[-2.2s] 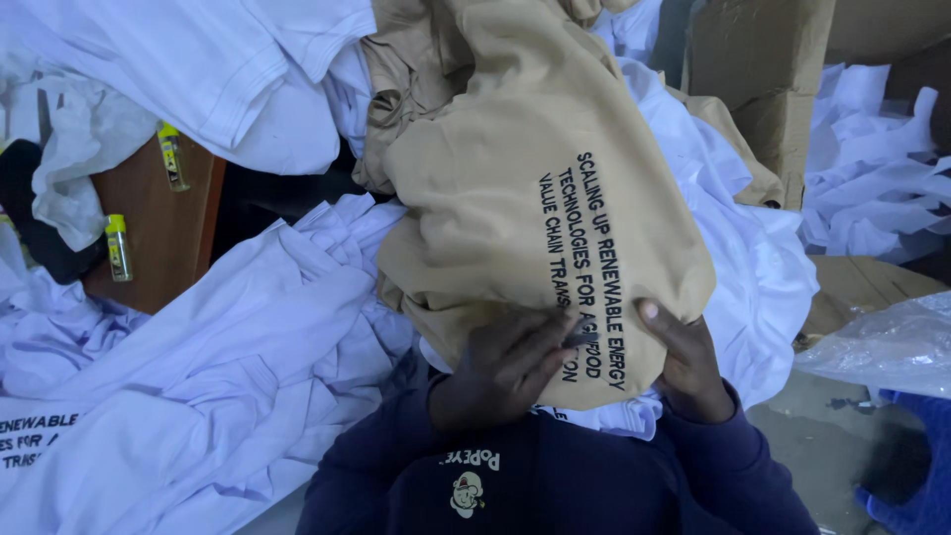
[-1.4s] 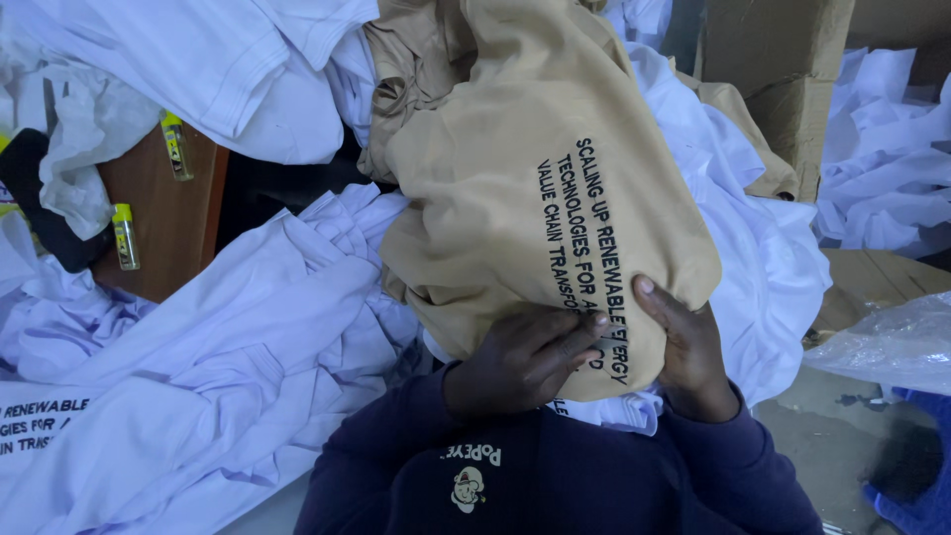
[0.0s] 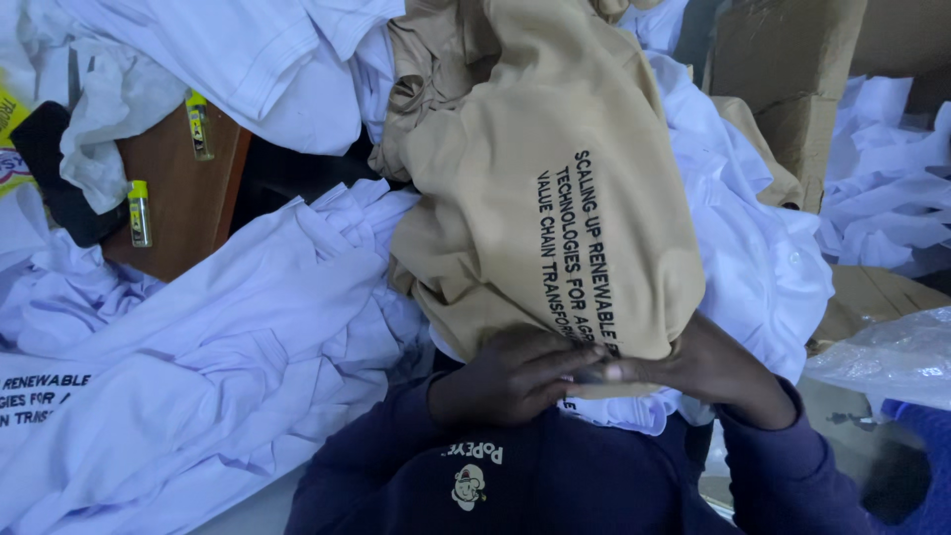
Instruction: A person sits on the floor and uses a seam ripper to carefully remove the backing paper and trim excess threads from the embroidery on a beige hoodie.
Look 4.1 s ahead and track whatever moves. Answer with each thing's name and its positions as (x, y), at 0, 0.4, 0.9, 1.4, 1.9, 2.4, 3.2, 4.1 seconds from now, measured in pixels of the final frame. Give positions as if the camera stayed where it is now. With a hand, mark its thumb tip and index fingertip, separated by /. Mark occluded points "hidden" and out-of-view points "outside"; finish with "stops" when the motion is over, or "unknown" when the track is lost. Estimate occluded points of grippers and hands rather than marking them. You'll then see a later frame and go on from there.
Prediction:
beige embroidered hoodie: (550, 201) (546, 200) (565, 183) (562, 187) stops
small metal thread snips: (591, 370) (525, 364) (580, 324) (580, 335) (580, 334) (578, 334) (587, 339) (577, 336)
left hand: (583, 390)/(603, 354) (511, 354)/(531, 335) (588, 342)/(588, 304) (580, 351)/(585, 311) (580, 353)/(582, 310) (582, 352)/(586, 307) (585, 353)/(592, 323) (577, 350)/(584, 314)
right hand: (596, 385)/(583, 306) (624, 303)/(602, 255) (672, 260)/(658, 223) (642, 278)/(649, 237) (638, 276)/(638, 239) (644, 277)/(642, 244) (641, 280)/(638, 251) (638, 289)/(636, 253)

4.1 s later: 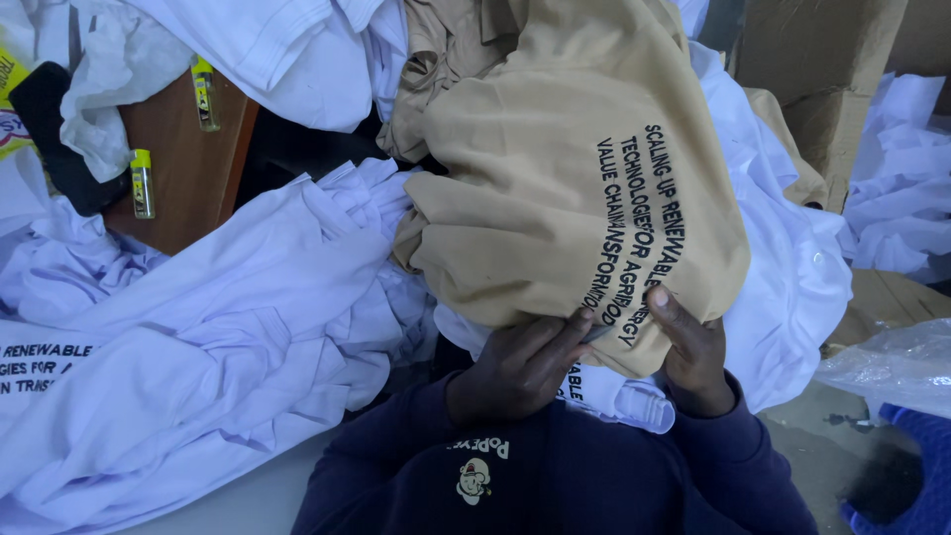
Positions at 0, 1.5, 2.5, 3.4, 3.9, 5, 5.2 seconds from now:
small metal thread snips: (591, 331) (605, 341) (562, 299) (558, 325) (562, 324) (568, 320) (569, 320)
left hand: (590, 346)/(600, 310) (599, 359)/(608, 323) (563, 326)/(572, 270) (551, 340)/(561, 306) (557, 337)/(564, 306) (555, 326)/(573, 305) (553, 324)/(569, 307)
right hand: (655, 285)/(654, 248) (632, 290)/(634, 262) (647, 321)/(624, 268) (663, 297)/(638, 279) (659, 288)/(631, 266) (653, 293)/(624, 272) (660, 300)/(633, 280)

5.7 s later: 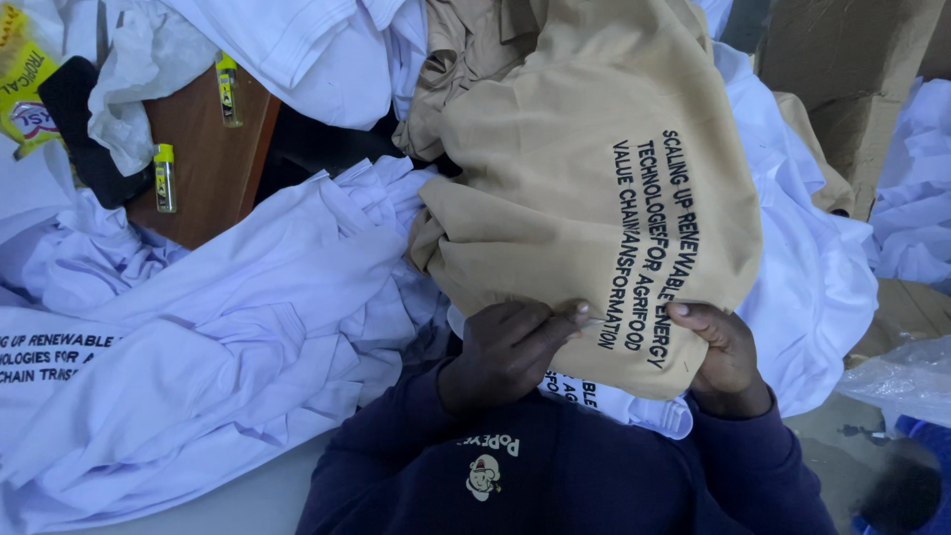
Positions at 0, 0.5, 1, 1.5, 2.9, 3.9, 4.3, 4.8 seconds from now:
small metal thread snips: (585, 320) (597, 311) (602, 311) (606, 312) (599, 306) (605, 316) stops
left hand: (573, 328)/(587, 311) (587, 325)/(599, 295) (596, 325)/(609, 289) (596, 324)/(609, 291) (591, 318)/(614, 288) (607, 332)/(615, 287) (606, 330)/(613, 289) (611, 330)/(622, 286)
right hand: (679, 303)/(655, 287) (636, 337)/(637, 283) (632, 338)/(635, 288) (626, 336)/(633, 288) (636, 333)/(629, 288) (657, 272)/(666, 218) (654, 280)/(665, 226) (653, 283)/(665, 230)

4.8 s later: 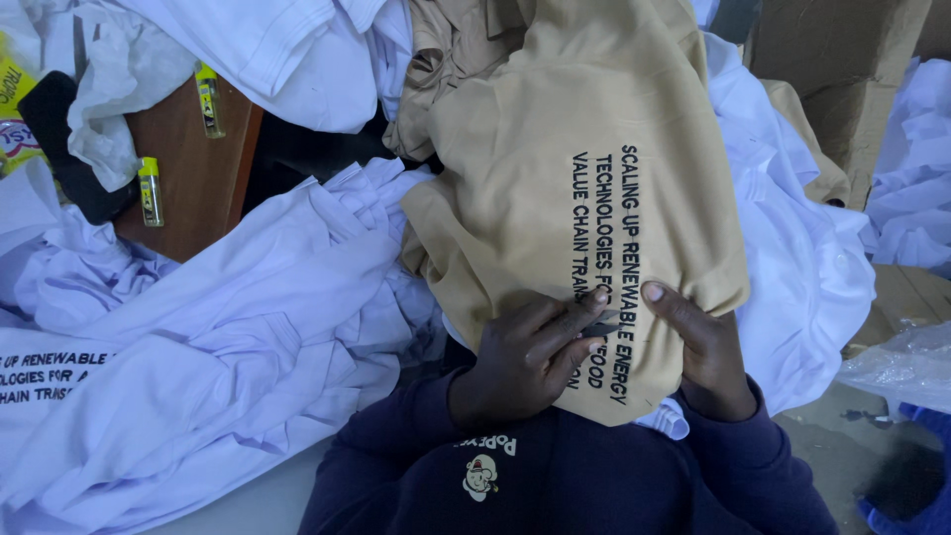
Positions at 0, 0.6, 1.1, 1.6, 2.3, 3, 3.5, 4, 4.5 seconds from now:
small metal thread snips: (599, 324) (608, 320) (604, 316) (592, 318) (594, 314) (594, 313) (621, 391) (580, 305) (583, 301)
left hand: (600, 338)/(610, 294) (602, 327)/(614, 294) (592, 328)/(607, 298) (588, 332)/(597, 290) (588, 327)/(599, 288) (583, 322)/(600, 288) (625, 412)/(658, 365) (575, 319)/(583, 288) (581, 315)/(587, 283)
right hand: (641, 289)/(653, 234) (638, 290)/(655, 236) (636, 297)/(656, 244) (625, 300)/(650, 240) (625, 305)/(643, 245) (627, 312)/(635, 254) (615, 310)/(591, 249) (632, 315)/(619, 252) (628, 316)/(613, 252)

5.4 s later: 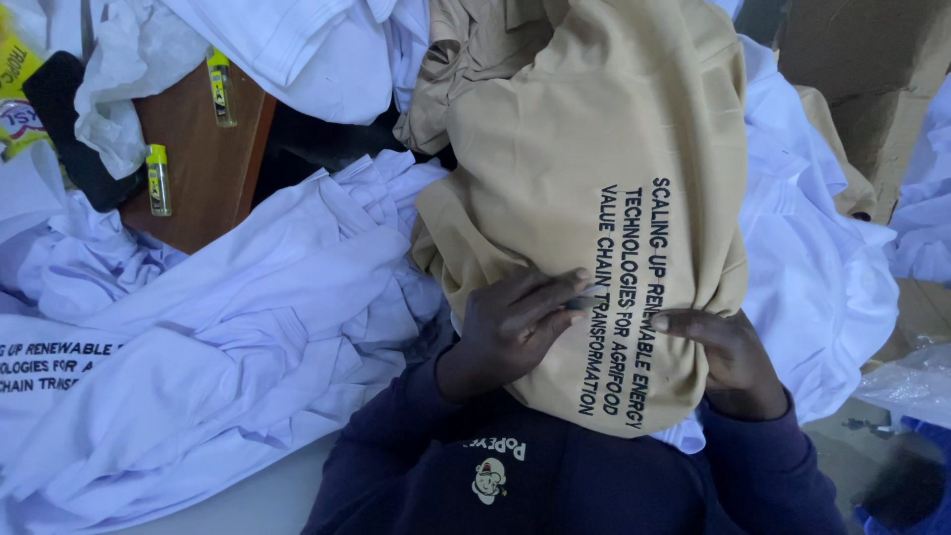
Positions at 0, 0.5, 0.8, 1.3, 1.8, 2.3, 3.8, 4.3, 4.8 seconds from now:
small metal thread snips: (581, 300) (590, 308) (599, 302) (595, 292) (545, 305) (558, 350) (600, 276) (626, 276) (635, 276)
left hand: (586, 309)/(592, 275) (586, 318)/(592, 284) (594, 317)/(598, 287) (586, 303)/(591, 276) (582, 311)/(564, 264) (573, 357)/(601, 338) (601, 291)/(613, 243) (627, 290)/(633, 256) (623, 284)/(638, 260)
right hand: (655, 324)/(636, 260) (663, 338)/(635, 270) (668, 337)/(640, 281) (665, 332)/(651, 298) (649, 352)/(627, 319) (686, 369)/(667, 355) (668, 265)/(681, 213) (664, 267)/(673, 220) (661, 267)/(666, 221)

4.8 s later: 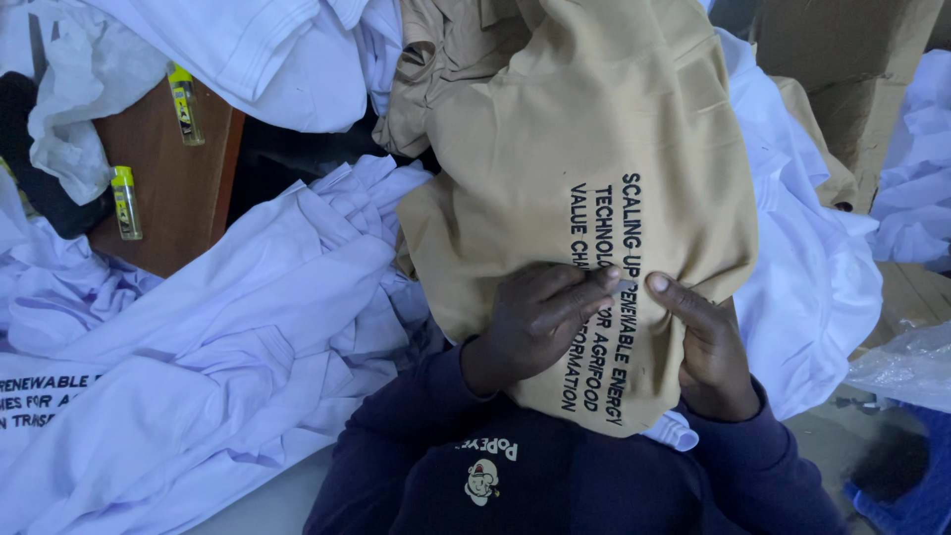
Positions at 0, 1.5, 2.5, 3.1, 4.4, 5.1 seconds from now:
beige embroidered hoodie: (580, 214) (567, 214) (554, 208) (570, 205) stops
small metal thread snips: (620, 287) (635, 333) (615, 319) (603, 257) (573, 250) (548, 249)
left hand: (609, 296)/(622, 271) (627, 350)/(640, 317) (619, 336)/(621, 312) (601, 272)/(606, 236) (575, 261)/(574, 229) (547, 258)/(545, 227)
right hand: (645, 277)/(649, 228) (733, 229)/(632, 214) (623, 231)/(604, 201) (643, 208)/(625, 206) (678, 268)/(666, 242) (678, 280)/(627, 222)

